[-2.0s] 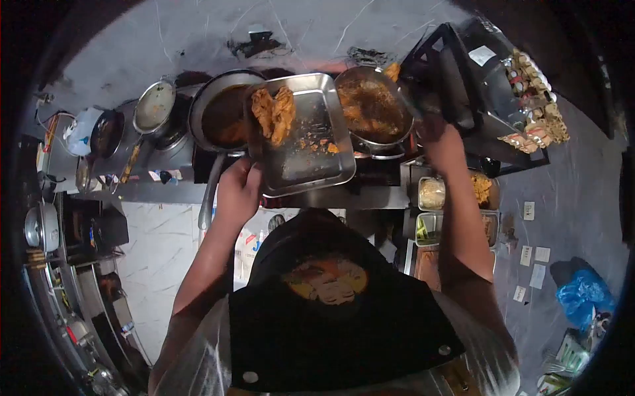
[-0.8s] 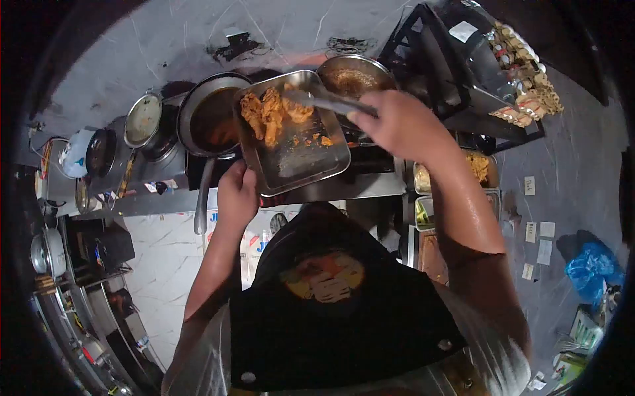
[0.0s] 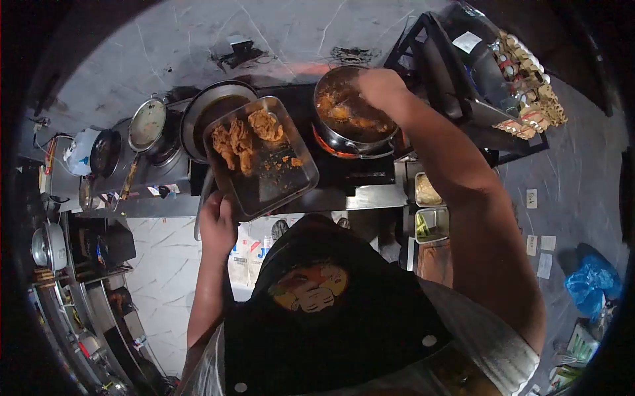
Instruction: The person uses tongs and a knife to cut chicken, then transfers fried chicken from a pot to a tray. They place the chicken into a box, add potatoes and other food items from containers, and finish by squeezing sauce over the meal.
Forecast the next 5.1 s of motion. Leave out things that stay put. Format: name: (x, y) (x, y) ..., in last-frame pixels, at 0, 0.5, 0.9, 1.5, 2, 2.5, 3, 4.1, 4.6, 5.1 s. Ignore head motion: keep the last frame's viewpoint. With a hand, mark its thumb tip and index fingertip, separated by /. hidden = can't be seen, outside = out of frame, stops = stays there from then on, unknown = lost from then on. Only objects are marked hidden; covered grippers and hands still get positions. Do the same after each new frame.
rectangular steel tray: (261, 158) (264, 150) (280, 137) (285, 128) (283, 130) (280, 130) (281, 136) (264, 148) (259, 147) (265, 139)
metal tongs: (349, 97) (377, 91) (385, 100) (394, 91) (391, 91) (394, 93) (393, 98) (382, 123) (381, 116) (389, 105)
fried chicken drumstick: hidden (340, 76) (363, 76) (363, 63) (361, 66) (365, 68) (361, 74) (232, 159) stops
fried chicken drumstick: hidden hidden hidden hidden hidden hidden hidden hidden (357, 109) (372, 80)
left hand: (226, 194)/(232, 194) (227, 186)/(233, 181) (240, 167)/(245, 163) (245, 158)/(250, 157) (243, 161)/(246, 161) (243, 163)/(246, 165) (243, 165)/(248, 166) (228, 183)/(233, 179) (224, 183)/(230, 178) (228, 171)/(233, 172)
right hand: (365, 83)/(365, 83) (390, 103)/(393, 96) (408, 115)/(412, 110) (407, 112)/(412, 107) (405, 112)/(410, 107) (406, 113)/(412, 107) (406, 112)/(412, 108) (403, 124)/(406, 112) (399, 121)/(405, 113) (406, 120)/(410, 115)

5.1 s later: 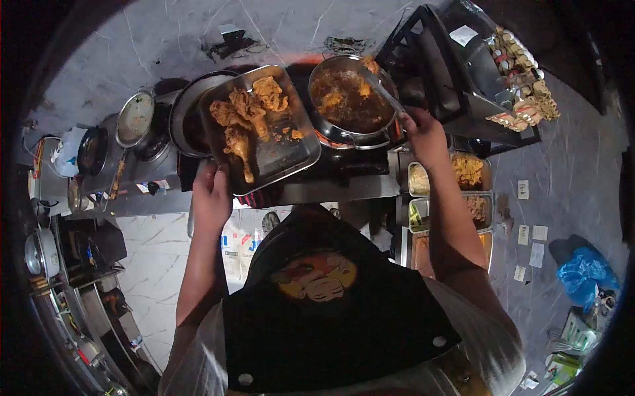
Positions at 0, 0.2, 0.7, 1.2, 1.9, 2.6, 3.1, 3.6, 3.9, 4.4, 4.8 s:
rectangular steel tray: (260, 130) (263, 128) (265, 128) (266, 127) (265, 128) (268, 126) (269, 127) (272, 125) (259, 132) (239, 140) (239, 140)
metal tongs: (387, 96) (388, 95) (383, 95) (388, 93) (400, 88) (388, 92) (381, 100) (323, 130) (379, 95) (352, 95) (359, 97)
fried chicken drumstick: (369, 70) (370, 73) (364, 70) (366, 64) (373, 57) (364, 63) (358, 79) (276, 126) (252, 156) stops
left hand: (222, 164)/(228, 165) (224, 162)/(229, 162) (223, 163)/(227, 161) (227, 162)/(231, 161) (229, 164)/(230, 175) (230, 163)/(231, 170) (230, 162)/(231, 172) (234, 161)/(240, 161) (223, 169)/(229, 167) (208, 178)/(215, 187) (209, 180)/(216, 185)
right hand: (404, 111)/(408, 106) (406, 111)/(410, 107) (401, 111)/(406, 103) (402, 114)/(407, 106) (409, 113)/(414, 103) (404, 114)/(407, 104) (400, 115)/(403, 108) (361, 143)/(364, 137) (402, 112)/(405, 101) (365, 103)/(363, 89) (370, 103)/(374, 95)

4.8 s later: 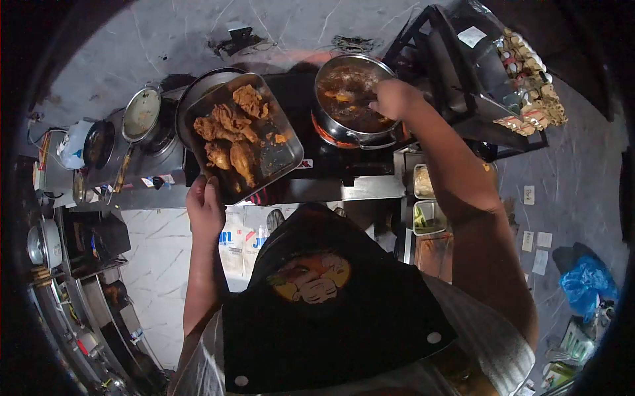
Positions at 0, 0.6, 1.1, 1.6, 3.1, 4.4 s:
rectangular steel tray: (243, 138) (251, 127) (263, 119) (264, 116) (265, 115) (250, 125)
metal tongs: (365, 97) (380, 93) (381, 103) (384, 102) (386, 111) (388, 115)
long fried chicken piece: (342, 96) (344, 81) (354, 83) (360, 81) (364, 87) (279, 132)
left hand: (212, 177)/(219, 182) (216, 165)/(224, 165) (226, 155)/(230, 161) (231, 154)/(233, 165) (231, 151)/(234, 158) (219, 162)/(225, 165)
right hand: (376, 102)/(380, 94) (395, 107)/(397, 97) (399, 119)/(401, 112) (401, 122)/(405, 113) (401, 127)/(407, 119) (402, 118)/(405, 104)

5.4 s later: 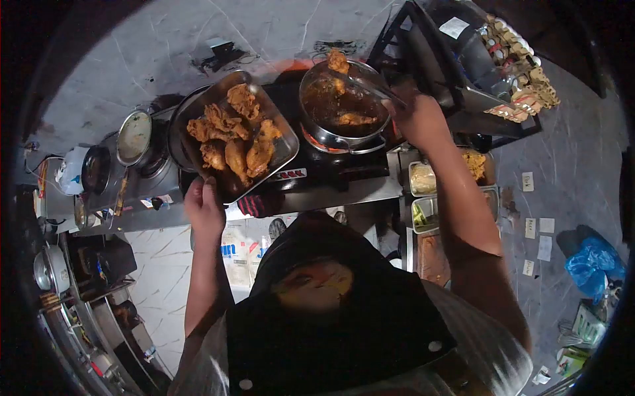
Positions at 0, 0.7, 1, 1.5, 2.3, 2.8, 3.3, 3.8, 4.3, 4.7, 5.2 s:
rectangular steel tray: (237, 136) (245, 130) (245, 130) (246, 131) (246, 125) (272, 113) (256, 132) (243, 140) (248, 140) (264, 142) (270, 153)
metal tongs: (372, 87) (371, 99) (369, 96) (370, 92) (379, 106) (351, 100) (369, 114) (365, 110) (371, 100) (378, 95) (376, 97)
fried chicken drumstick: (338, 67) (346, 74) (343, 66) (345, 68) (348, 92) (300, 94) (279, 117) stops
fried chicken drumstick: (355, 120) (355, 120) (355, 120) (355, 120) (355, 120) (355, 120) (355, 120) (345, 108) (346, 83) (348, 72) (344, 72)
left hand: (209, 176)/(215, 182) (215, 167)/(222, 179) (216, 169)/(222, 180) (215, 171)/(221, 172) (211, 167)/(217, 167) (239, 151)/(244, 156) (225, 170)/(231, 173) (215, 181)/(222, 186) (218, 184)/(223, 190) (232, 186)/(238, 189) (245, 199)/(254, 213)
right hand: (386, 105)/(393, 93) (388, 111)/(395, 104) (385, 112)/(389, 104) (385, 112)/(391, 107) (394, 116)/(396, 110) (392, 111)/(391, 100) (392, 118)/(391, 102) (383, 112)/(389, 104) (389, 108)/(394, 105) (394, 110)/(396, 104) (396, 114)/(397, 108)

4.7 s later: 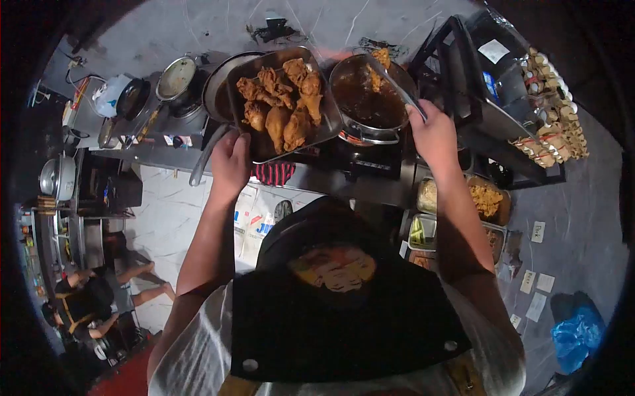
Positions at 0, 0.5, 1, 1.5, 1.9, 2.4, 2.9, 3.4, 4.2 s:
rectangular steel tray: (284, 104) (284, 112) (290, 112) (291, 114) (263, 123) (66, 148) hidden hidden hidden
metal tongs: (399, 89) (396, 90) (406, 94) (405, 92) (348, 87) (334, 123) (341, 152) (438, 212) hidden
fried chicken drumstick: (379, 65) (375, 65) (384, 67) (356, 64) (267, 120) stops
left hand: (243, 133)/(248, 138) (249, 145)/(253, 161) (253, 147)/(257, 160) (257, 147)/(260, 160) (225, 157)/(228, 169) (33, 183)/(36, 174) unknown
right hand: (411, 106)/(416, 103) (412, 109)/(415, 106) (420, 115)/(424, 112) (429, 115)/(431, 109) (391, 114)/(400, 104) (363, 164)/(367, 175) (365, 195)/(367, 204) (442, 239)/(446, 238) (455, 160)/(461, 162)

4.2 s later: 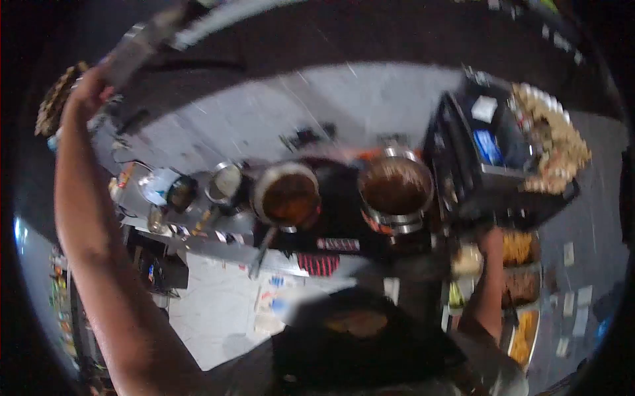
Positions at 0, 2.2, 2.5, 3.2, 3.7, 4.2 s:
rectangular steel tray: (131, 54) (289, 283) (366, 303) (405, 317) outside outside
metal tongs: hidden (458, 239) (460, 283) (449, 378) outside outside
fried chicken drumstick: (312, 225) (312, 225) (312, 225) (312, 225) (312, 225) outside
left hand: (110, 62)/(116, 67) (232, 315)/(230, 299) (321, 324)/(315, 330) (363, 311)/(370, 303) outside/(379, 395) outside
right hand: (476, 223)/(482, 222) (468, 243)/(471, 242) (460, 209)/(468, 212) (432, 390)/(428, 391) outside outside

